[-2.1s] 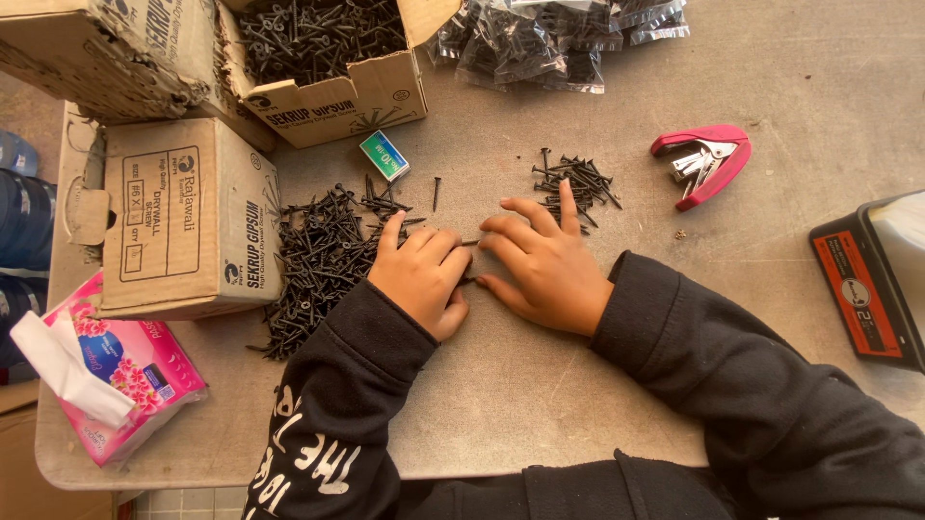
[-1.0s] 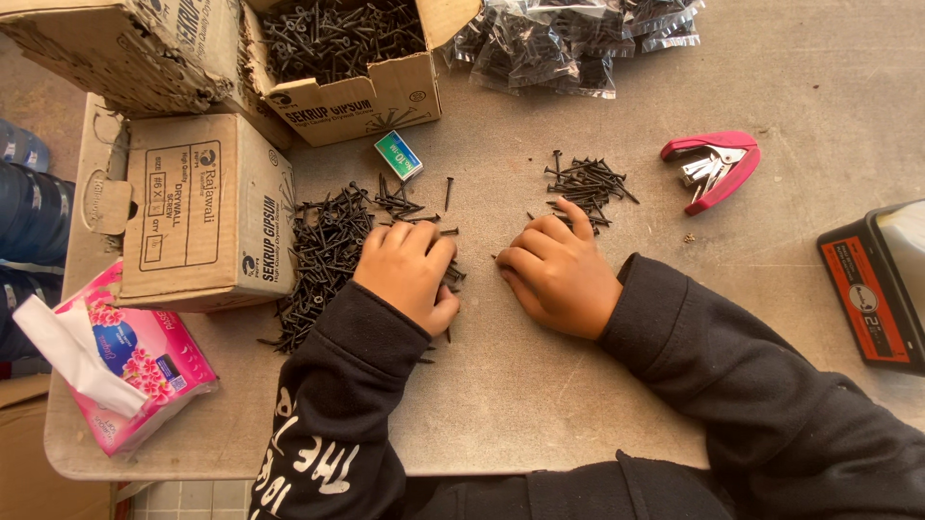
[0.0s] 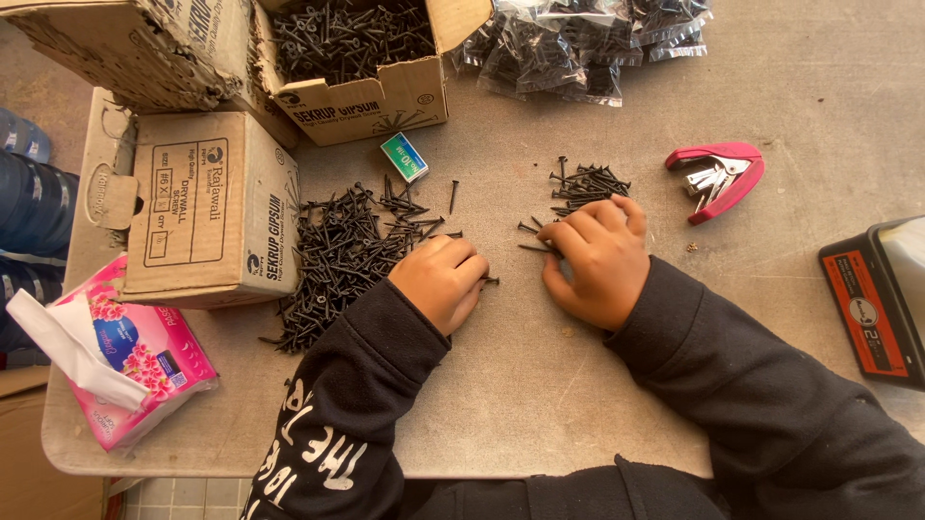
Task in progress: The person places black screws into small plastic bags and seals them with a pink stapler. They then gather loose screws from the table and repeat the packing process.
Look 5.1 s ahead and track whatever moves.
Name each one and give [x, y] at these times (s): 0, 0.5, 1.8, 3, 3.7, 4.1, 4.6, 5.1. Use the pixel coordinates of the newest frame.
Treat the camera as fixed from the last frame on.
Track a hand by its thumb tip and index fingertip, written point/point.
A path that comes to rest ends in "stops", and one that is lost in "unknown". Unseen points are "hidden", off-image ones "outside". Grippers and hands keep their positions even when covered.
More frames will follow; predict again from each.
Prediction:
small pile of black screws: [588, 189] [588, 189] [588, 189] [580, 214] [577, 255] [604, 252] [599, 235] [599, 235]
left hand: [479, 279]/[482, 272] [489, 290]/[489, 281] [467, 307]/[462, 290] [508, 382]/[505, 281] [463, 242]/[447, 194] [601, 333]/[594, 222] [880, 319]/outside outside
right hand: [552, 257]/[545, 240] [514, 285]/[517, 277] [523, 277]/[529, 270] [543, 272]/[566, 162] [564, 287]/[542, 252] [655, 282]/[655, 246] outside outside

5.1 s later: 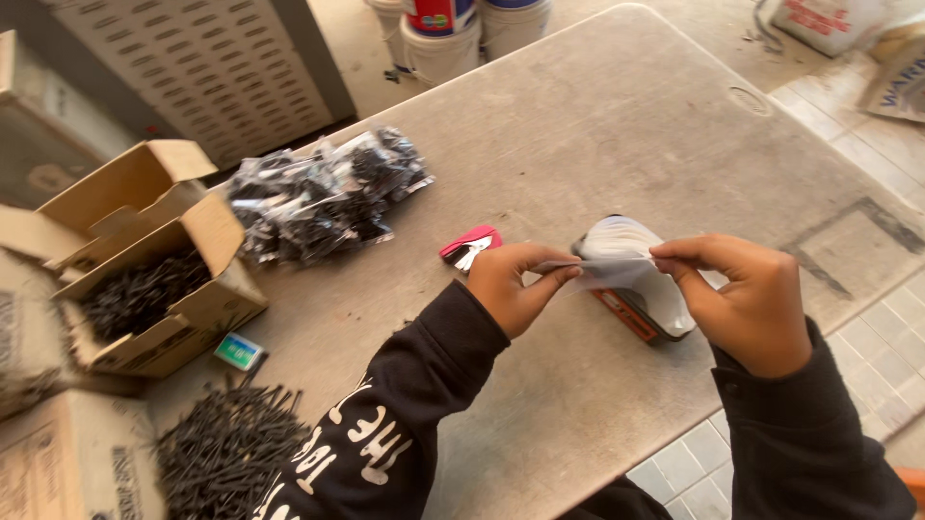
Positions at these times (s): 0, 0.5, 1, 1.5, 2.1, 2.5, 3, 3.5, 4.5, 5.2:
small clear plastic bag: [624, 272] [555, 290] [413, 374] [375, 393] [382, 372] [395, 400] [372, 394] [366, 389] [375, 401] [370, 404]
left hand: [577, 270]/[578, 262] [521, 306]/[507, 317] [387, 386]/[377, 401] [358, 388]/[381, 395] [369, 382]/[376, 381] [373, 408]/[387, 404] [349, 386]/[371, 380] [352, 397]/[337, 392] [342, 399]/[354, 396] [334, 401]/[343, 398]
right hand: [670, 260]/[656, 253] [600, 274]/[596, 264] [425, 331]/[415, 315] [364, 414]/[364, 403] [395, 372]/[401, 347] [400, 374]/[388, 353] [383, 398]/[376, 404] [382, 396]/[364, 382] [384, 417]/[372, 387] [397, 393]/[387, 410]

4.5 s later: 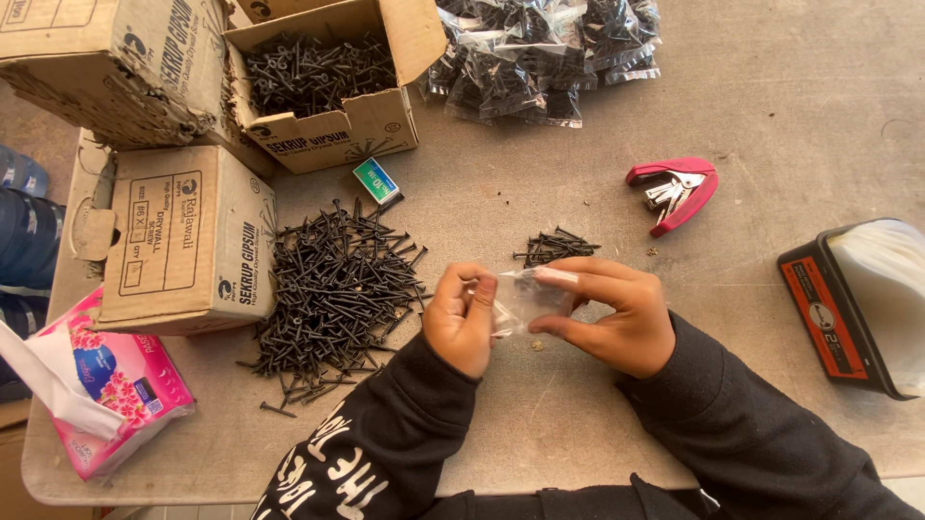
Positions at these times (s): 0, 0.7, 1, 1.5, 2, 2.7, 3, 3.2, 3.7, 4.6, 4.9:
small clear plastic bag: [526, 298] [522, 299] [524, 300] [549, 299] [494, 282] [509, 286] [512, 289] [518, 293] [522, 294] [512, 301] [482, 283]
left hand: [487, 278]/[497, 281] [475, 275]/[481, 276] [472, 270]/[486, 279] [566, 371]/[526, 263] [544, 326]/[490, 270] [538, 312]/[508, 276] [545, 313]/[520, 276] [548, 316]/[526, 278] [550, 322]/[530, 283] [544, 320]/[522, 281] [510, 289]/[491, 259]
right hand: [535, 320]/[539, 283] [576, 306]/[551, 316] [537, 319]/[546, 278] [568, 307]/[556, 281] [562, 298]/[567, 280] [564, 295]/[575, 282] [567, 288]/[583, 280] [581, 253]/[580, 254] [579, 258]/[574, 247] [525, 290]/[523, 289] [545, 308]/[546, 284]

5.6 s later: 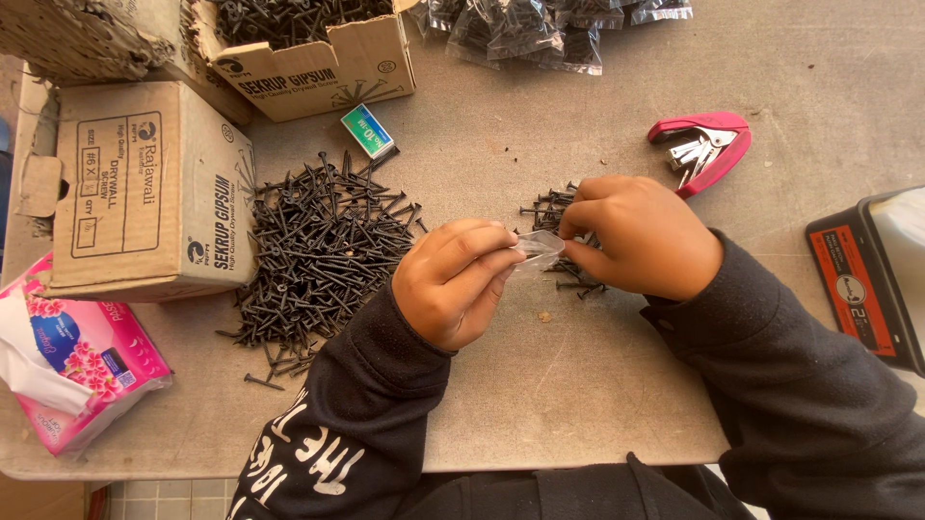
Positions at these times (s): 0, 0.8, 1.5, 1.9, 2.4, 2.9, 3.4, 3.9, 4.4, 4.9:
small clear plastic bag: [532, 250] [533, 256] [512, 274] [538, 264] [541, 282] [504, 239] [508, 230] [522, 253] [537, 271] [528, 260]
left hand: [513, 261]/[520, 260] [512, 272]/[526, 265] [531, 293]/[545, 291] [547, 292]/[544, 234] [565, 319]/[551, 229] [511, 250]/[513, 228] [521, 252]/[509, 198] [538, 274]/[535, 221] [549, 289]/[549, 232] [541, 280]/[531, 213]
right hand: [564, 246]/[578, 242] [575, 269]/[574, 261] [539, 283]/[532, 291] [571, 268]/[543, 255] [578, 283]/[551, 281] [595, 236]/[568, 246] [574, 268]/[568, 260] [546, 248]/[545, 240] [560, 267]/[547, 261] [544, 272]/[524, 252]

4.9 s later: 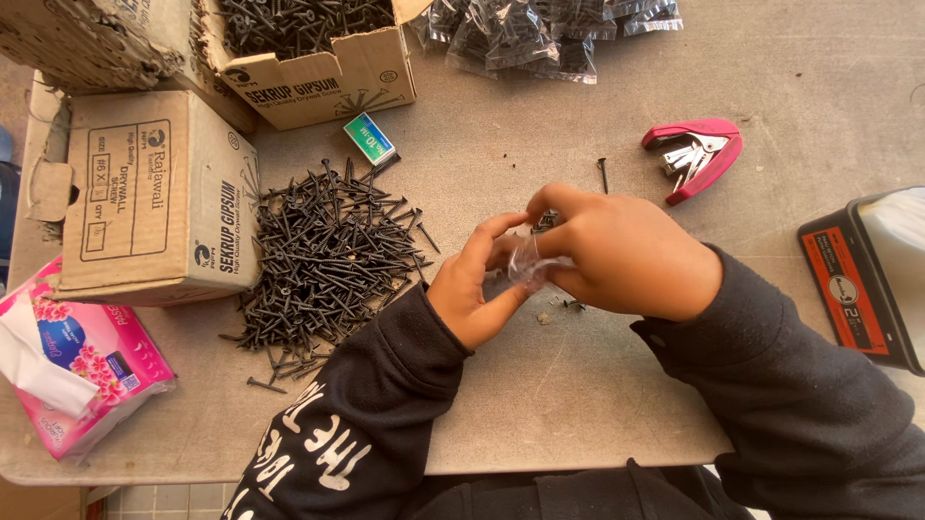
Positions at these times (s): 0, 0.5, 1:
small clear plastic bag: [525, 264] [482, 222] [515, 244]
left hand: [537, 284]/[527, 219] [487, 240]/[465, 180] [523, 260]/[501, 196]
right hand: [540, 276]/[520, 257] [524, 247]/[535, 243] [557, 215]/[562, 208]

